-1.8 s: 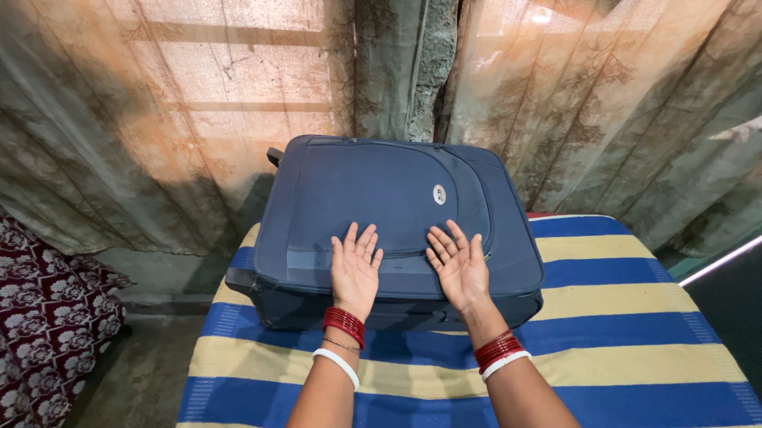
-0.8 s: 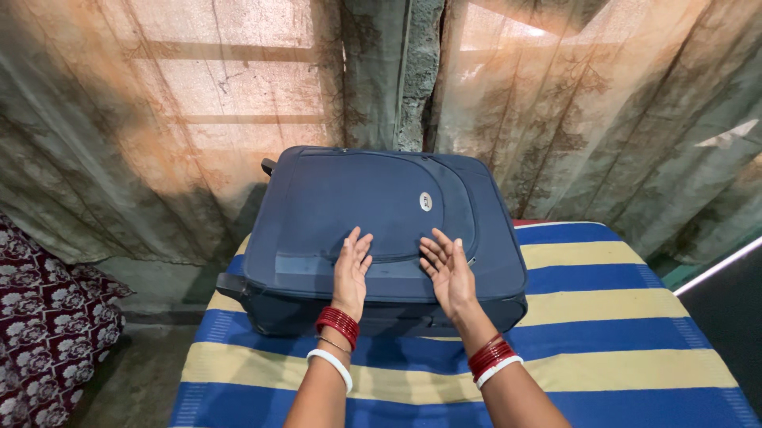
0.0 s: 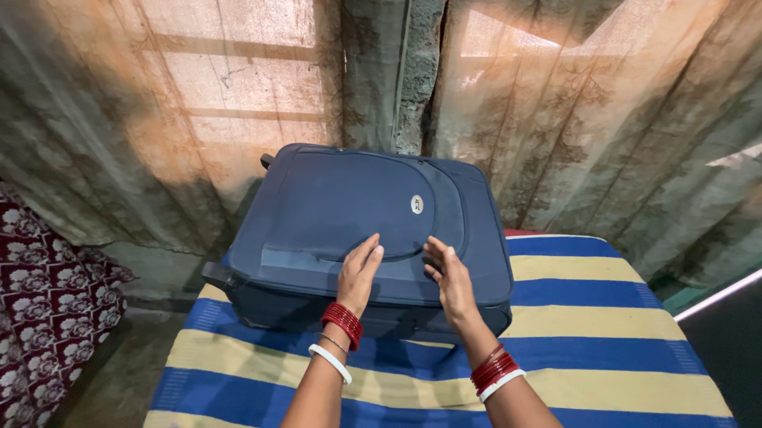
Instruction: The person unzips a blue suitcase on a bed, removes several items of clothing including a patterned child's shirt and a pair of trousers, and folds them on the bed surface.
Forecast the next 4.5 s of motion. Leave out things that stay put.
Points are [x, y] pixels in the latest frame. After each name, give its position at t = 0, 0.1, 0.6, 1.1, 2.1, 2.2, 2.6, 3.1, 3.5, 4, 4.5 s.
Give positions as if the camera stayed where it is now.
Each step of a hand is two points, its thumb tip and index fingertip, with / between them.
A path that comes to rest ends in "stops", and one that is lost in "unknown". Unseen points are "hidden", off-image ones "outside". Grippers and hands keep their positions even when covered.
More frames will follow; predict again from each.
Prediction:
blue suitcase: [369, 241] [369, 241] [369, 241] [366, 239] [362, 242] [363, 242] [368, 242] [376, 248] [375, 259] [376, 269] [367, 262]
left hand: [378, 250]/[377, 236] [391, 255]/[384, 239] [424, 308]/[420, 265] [434, 289]/[427, 263] [373, 269]/[359, 242] [326, 261]/[300, 236] [214, 276]/[195, 269] [209, 269]/[224, 257] [200, 252]/[214, 257] [202, 295]/[206, 292] [216, 256]/[210, 256]
right hand: [451, 248]/[430, 239] [449, 247]/[428, 238] [470, 255]/[489, 228] [505, 236]/[495, 229] [509, 282]/[490, 282] [509, 289]/[493, 291] [501, 321]/[505, 305] [509, 327]/[514, 318] [507, 363]/[517, 353] [524, 354]/[530, 339] [541, 310]/[529, 300]

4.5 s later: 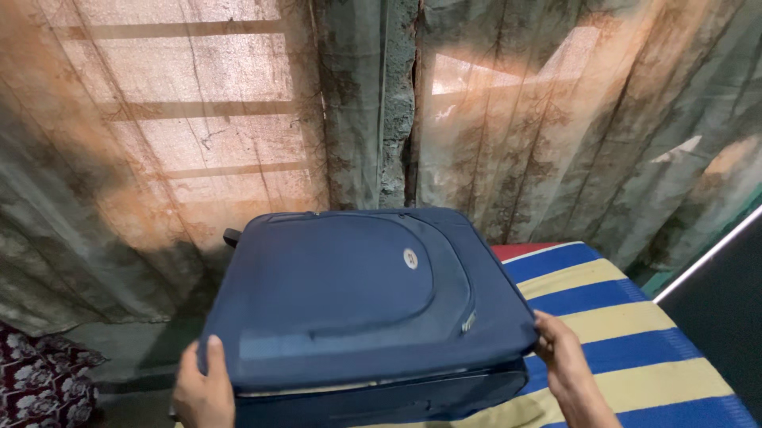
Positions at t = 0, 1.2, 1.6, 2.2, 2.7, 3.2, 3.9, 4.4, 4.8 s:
blue suitcase: [367, 309] [358, 303] [364, 295] [359, 292] [360, 289] [351, 295] [350, 297] [356, 303] [356, 308]
left hand: [211, 339]/[202, 339] [488, 274]/[463, 236] [487, 268]/[464, 232] [485, 268]/[460, 233] [479, 269]/[455, 234] [475, 271]/[450, 236] [476, 266]/[452, 232] [483, 265]/[456, 232] [405, 269]/[390, 241]
right hand: [544, 324]/[530, 317] [499, 281]/[493, 281] [506, 270]/[508, 271] [491, 245]/[496, 255] [475, 222]/[476, 225] [465, 212]/[466, 214] [460, 212]/[457, 209] [493, 247]/[481, 247] [505, 283]/[497, 280]

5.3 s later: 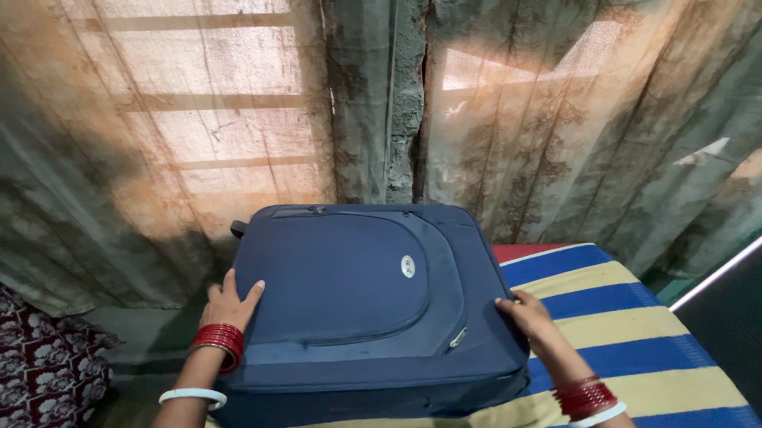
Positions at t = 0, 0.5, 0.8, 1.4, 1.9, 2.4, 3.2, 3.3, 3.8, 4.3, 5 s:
blue suitcase: [363, 309] [369, 321] [363, 320] [352, 270] [362, 281] stops
cream patterned trousers: hidden hidden [417, 283] [417, 283] [417, 283] [413, 296] [449, 300] [450, 300] [486, 264] [536, 280] [629, 268]
left hand: [263, 284]/[230, 269] [243, 246]/[232, 241] [170, 192]/[197, 198] [247, 186]/[224, 167] [341, 261]/[326, 227] [354, 271]/[354, 257] [413, 267]/[408, 261] [425, 245]/[421, 238] [478, 185]/[469, 177] [562, 223]/[562, 195] [503, 193]/[487, 177]
right hand: [499, 302]/[499, 298] [537, 241]/[532, 248] [576, 181]/[560, 192] [469, 158]/[503, 112] [438, 203]/[447, 180] [401, 275]/[407, 249] [437, 296]/[453, 254] [441, 297]/[456, 252] [508, 268]/[499, 224] [583, 246]/[556, 220] outside

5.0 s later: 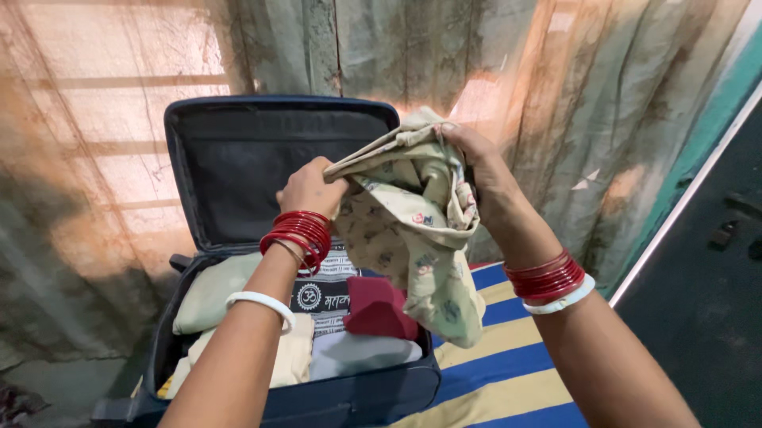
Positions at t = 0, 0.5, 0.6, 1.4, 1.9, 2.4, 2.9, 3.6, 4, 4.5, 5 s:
cream patterned trousers: [414, 220] [386, 271] [372, 283] [353, 344] [356, 323] [366, 324] [399, 319] [410, 334] [422, 330] [437, 290] [491, 245]
left hand: [340, 182]/[333, 176] [339, 152]/[338, 158] [340, 154]/[339, 161] [346, 209]/[353, 205] [300, 206]/[300, 194] [342, 176]/[341, 170] [376, 153]/[386, 149] [399, 166]/[408, 165] [453, 169]/[447, 162] [474, 192]/[468, 196] [438, 138]/[442, 109]
right hand: [448, 128]/[426, 129] [450, 167]/[440, 170] [441, 182]/[439, 181] [347, 215]/[338, 224] [354, 217]/[347, 217] [381, 195]/[363, 198] [479, 154]/[457, 149] [470, 188]/[467, 184] [463, 178]/[451, 175] [523, 123]/[496, 116] [588, 85]/[569, 75]

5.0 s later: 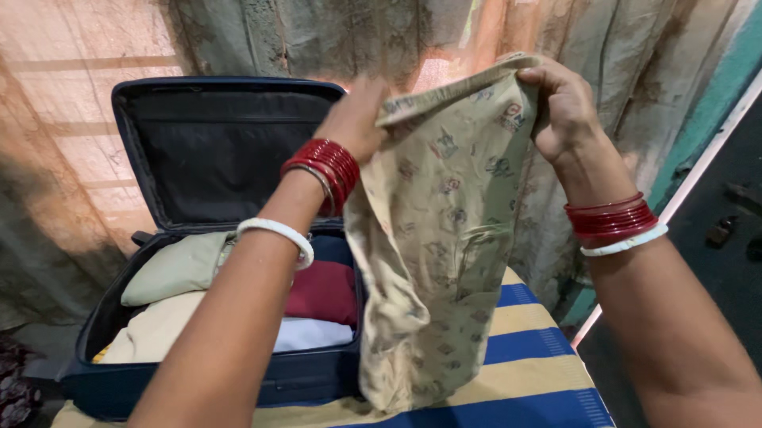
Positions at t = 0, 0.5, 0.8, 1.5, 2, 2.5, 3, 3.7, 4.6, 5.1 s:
cream patterned trousers: [435, 232] [438, 219] [424, 225] [458, 282] [424, 250] [414, 249] [431, 241] [423, 258] [437, 281] [429, 248]
left hand: [384, 125]/[386, 96] [383, 131]/[373, 128] [337, 97]/[383, 83] [445, 278]/[460, 259] [367, 187]/[388, 184] [360, 197]/[387, 198] [320, 195]/[351, 193] [340, 189]/[345, 191] [376, 226]/[380, 190] [347, 196]/[348, 194]
right hand: [528, 72]/[509, 61] [541, 66]/[534, 67] [516, 52]/[494, 51] [494, 141]/[483, 151] [499, 161]/[454, 175] [471, 169]/[460, 148] [504, 150]/[496, 143] [512, 181]/[501, 180] [510, 245]/[498, 228] [517, 215]/[499, 203]

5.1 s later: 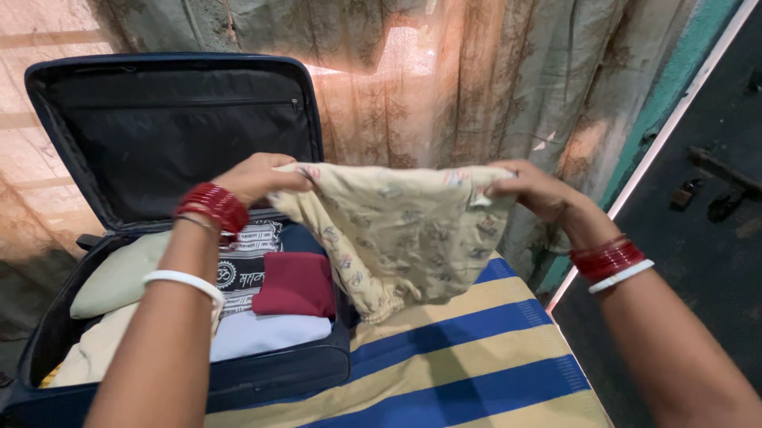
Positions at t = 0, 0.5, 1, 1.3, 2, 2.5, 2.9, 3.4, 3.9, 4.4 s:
cream patterned trousers: [399, 232] [434, 288] [394, 271] [395, 252] [418, 237] [431, 271] [454, 270] [472, 224] [461, 276] [455, 269]
left hand: [308, 183]/[310, 180] [291, 181]/[323, 170] [353, 234]/[384, 235] [338, 216]/[373, 216] [346, 211]/[351, 215] [370, 217]/[356, 214] [395, 225]/[391, 217] [421, 206]/[419, 195] [415, 294]/[414, 285] [410, 279]/[400, 274]
right hand: [487, 192]/[469, 180] [468, 153]/[460, 161] [473, 199]/[445, 203] [472, 174]/[465, 145] [499, 185]/[495, 169] [513, 222]/[505, 210] [532, 232]/[523, 226] [532, 207]/[526, 199] [516, 287]/[505, 281] [506, 273]/[497, 267]

